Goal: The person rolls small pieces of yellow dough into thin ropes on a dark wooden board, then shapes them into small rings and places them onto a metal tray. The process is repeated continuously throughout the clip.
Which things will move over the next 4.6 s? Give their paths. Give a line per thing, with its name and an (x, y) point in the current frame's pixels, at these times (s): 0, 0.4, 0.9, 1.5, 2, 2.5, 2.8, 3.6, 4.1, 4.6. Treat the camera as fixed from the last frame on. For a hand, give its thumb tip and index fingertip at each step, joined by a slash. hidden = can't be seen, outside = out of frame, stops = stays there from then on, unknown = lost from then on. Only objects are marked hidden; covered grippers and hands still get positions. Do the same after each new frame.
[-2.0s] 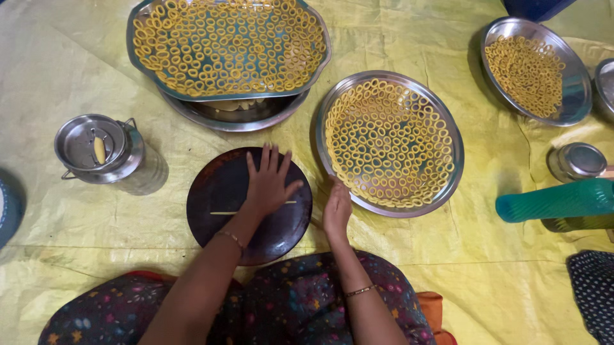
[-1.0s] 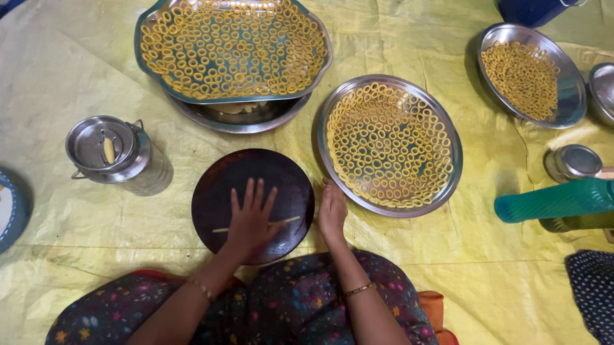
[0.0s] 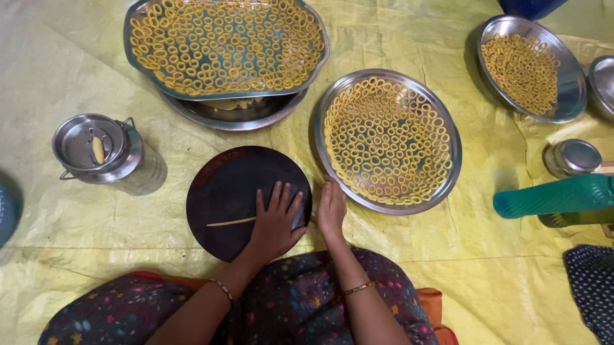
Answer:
thin yellow dough rope: (251, 219) (248, 193) (252, 214) (253, 204) (248, 200) (252, 224) (247, 202) (243, 208) (246, 229) (242, 197)
left hand: (308, 230)/(299, 193) (305, 169)/(294, 136) (311, 235)/(309, 197) (303, 203)/(298, 167) (294, 183)/(283, 148) (283, 244)/(279, 205) (268, 184)/(256, 152) (250, 184)/(231, 154) (251, 238)/(245, 200) (259, 173)/(241, 142)

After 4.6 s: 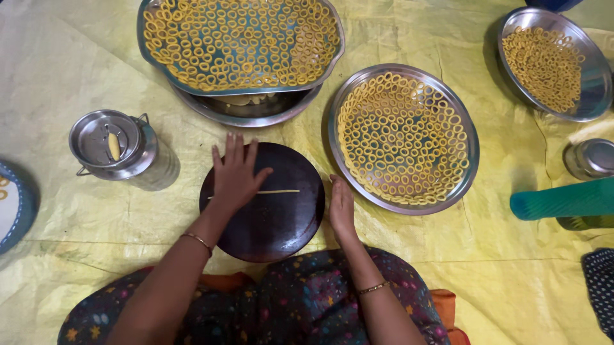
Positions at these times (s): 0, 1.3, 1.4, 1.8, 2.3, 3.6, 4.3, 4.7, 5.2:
thin yellow dough rope: (253, 193) (258, 207) (259, 198) (263, 208) (262, 187) (270, 208) (273, 204) (272, 186) (269, 186)
left hand: (270, 169)/(253, 138) (289, 218)/(280, 179) (288, 197)/(278, 161) (296, 223)/(289, 185) (293, 176)/(280, 144) (323, 232)/(323, 192) (327, 223)/(326, 186) (327, 171)/(312, 138) (220, 200)/(219, 202)
right hand: (338, 182)/(332, 176) (337, 183)/(330, 177) (338, 182)/(330, 177) (338, 182)/(330, 177) (340, 181)/(332, 177) (350, 179)/(348, 171) (355, 176)/(352, 166) (354, 177)/(350, 169) (330, 186)/(325, 191)

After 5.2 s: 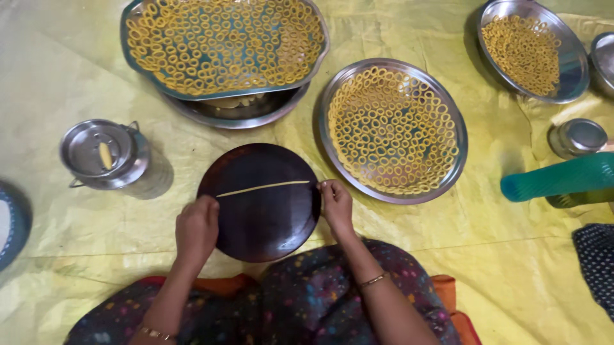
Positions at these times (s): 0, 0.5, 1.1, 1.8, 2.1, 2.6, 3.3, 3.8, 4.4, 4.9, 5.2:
thin yellow dough rope: (264, 187) (268, 190) (264, 202) (260, 192) (261, 217) (258, 196) (265, 195) (265, 193) (260, 192) (252, 193) (250, 195)
left hand: (216, 205)/(215, 207) (213, 180)/(200, 171) (183, 170)/(199, 169) (180, 169)/(196, 167) (182, 170)/(197, 166) (195, 174)/(198, 171) (236, 191)/(228, 180) (259, 189)/(256, 178) (276, 197)/(274, 194) (267, 188)/(273, 187) (271, 191)/(275, 190)
right hand: (324, 182)/(320, 188) (260, 226)/(266, 188) (212, 222)/(222, 181) (206, 192)/(219, 153) (206, 257)/(218, 212) (233, 191)/(242, 162) (316, 194)/(317, 181) (308, 188)/(308, 183) (298, 182)/(297, 177) (284, 193)/(286, 181) (279, 195)/(284, 177)

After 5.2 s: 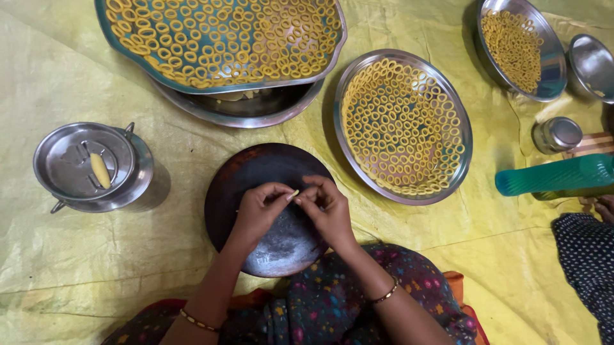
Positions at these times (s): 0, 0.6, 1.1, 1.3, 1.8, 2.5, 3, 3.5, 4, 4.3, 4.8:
small yellow dough ring: hidden (291, 198) (294, 201) (295, 202) (299, 197) (298, 198) (292, 197) (289, 200) (281, 188) (276, 186) (274, 183)
left hand: (290, 196)/(293, 194) (287, 197)/(290, 196) (289, 199)/(292, 200) (289, 201)/(292, 202) (290, 201)/(289, 184) (294, 205)/(296, 202) (285, 199)/(292, 199) (282, 196)/(287, 200) (281, 194)/(285, 189) (277, 190)/(280, 187) (272, 187)/(275, 187)
right hand: (300, 200)/(304, 180) (306, 189)/(307, 176) (296, 203)/(292, 193) (299, 203)/(297, 195) (301, 202)/(301, 179) (303, 198)/(304, 177) (303, 200)/(294, 184) (300, 200)/(295, 177) (311, 188)/(309, 172) (309, 189)/(306, 177) (309, 188)/(303, 184)

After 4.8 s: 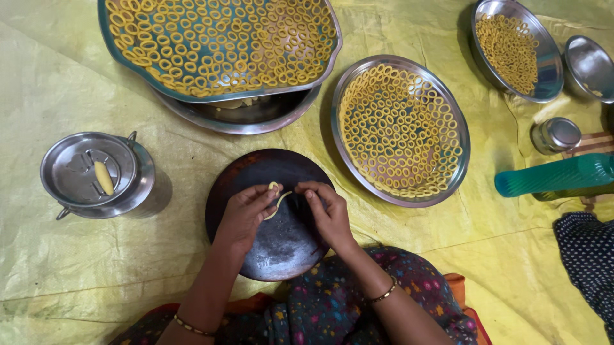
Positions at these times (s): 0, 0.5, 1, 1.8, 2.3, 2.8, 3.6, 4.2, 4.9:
small yellow dough ring: (273, 187) (274, 189) (278, 188) (284, 189) (297, 191) (299, 189) (365, 157) (355, 156) hidden
left hand: (271, 191)/(274, 192) (260, 183)/(274, 188) (274, 194)/(280, 190) (286, 199)/(287, 189) (297, 200)/(297, 190) (308, 212)/(296, 190) (288, 195)/(287, 187) (285, 194)/(284, 189) (284, 195)/(280, 185)
right hand: (308, 192)/(301, 187) (304, 195)/(298, 189) (302, 197)/(296, 190) (299, 199)/(296, 191) (303, 195)/(303, 190) (304, 194)/(302, 190) (367, 156)/(367, 155) (356, 154)/(359, 153) (356, 149)/(361, 146)

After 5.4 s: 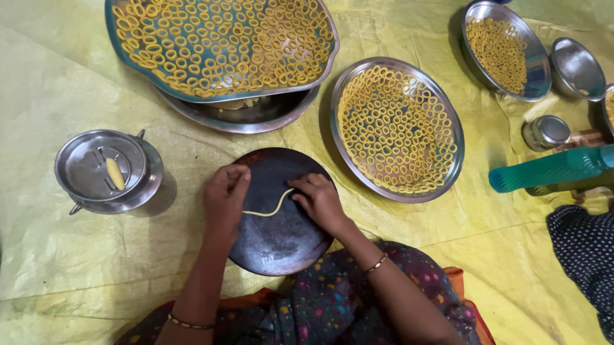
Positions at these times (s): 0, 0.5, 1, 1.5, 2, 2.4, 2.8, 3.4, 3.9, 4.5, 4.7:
thin yellow dough rope: (271, 214) (270, 212) (274, 207) (273, 209) (272, 214) (276, 196) (269, 223) (268, 202) (269, 211) (269, 220) (271, 215)
left hand: (248, 174)/(247, 170) (257, 181)/(256, 177) (253, 181)/(249, 173) (245, 172)/(244, 169) (244, 175)/(246, 173) (230, 172)/(236, 170) (231, 171)/(237, 170) (220, 168)/(231, 167) (224, 168)/(234, 168) (230, 171)/(238, 171) (233, 173)/(240, 173)
right hand: (295, 198)/(293, 184) (298, 192)/(297, 188) (312, 187)/(315, 183) (264, 202)/(272, 165) (267, 216)/(273, 179) (282, 154)/(293, 127) (263, 231)/(264, 193) (244, 188)/(251, 152) (239, 211)/(243, 171) (253, 260)/(245, 216) (260, 240)/(259, 198)

